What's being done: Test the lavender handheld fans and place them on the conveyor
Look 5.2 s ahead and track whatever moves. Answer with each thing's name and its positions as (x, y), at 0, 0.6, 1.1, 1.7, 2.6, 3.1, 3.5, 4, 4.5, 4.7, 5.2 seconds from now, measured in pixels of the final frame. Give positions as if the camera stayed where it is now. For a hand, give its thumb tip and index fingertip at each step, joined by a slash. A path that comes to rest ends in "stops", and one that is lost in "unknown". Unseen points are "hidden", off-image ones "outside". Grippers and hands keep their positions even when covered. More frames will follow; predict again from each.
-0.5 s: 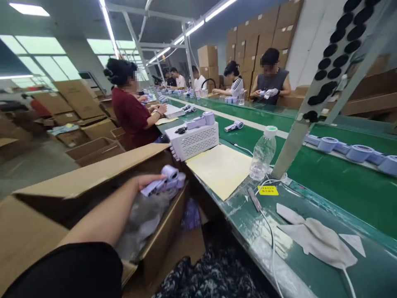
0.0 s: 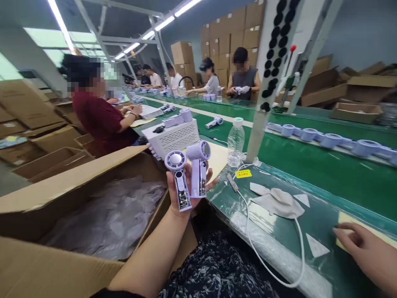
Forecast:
lavender handheld fan: (179, 177) (229, 174) (248, 175) (236, 174) (255, 190) (268, 189) (280, 203) (276, 201) (275, 203) (277, 201) (273, 198)
lavender handheld fan: (198, 166) (245, 172) (266, 172) (255, 172) (271, 183) (343, 230) (328, 231) (323, 230) (324, 235) (319, 231) (325, 236)
white charging cable: (273, 274) (273, 274) (269, 286) (265, 279) (277, 274) stops
left hand: (168, 172)/(190, 169) (218, 167)/(236, 172) (228, 157)/(256, 178) (220, 161)/(247, 181) (250, 189)/(261, 188) (284, 216)/(282, 189) (294, 230)/(287, 207) (290, 226)/(284, 204) (287, 218)/(280, 207) (287, 218)/(280, 206) (284, 216)/(280, 201)

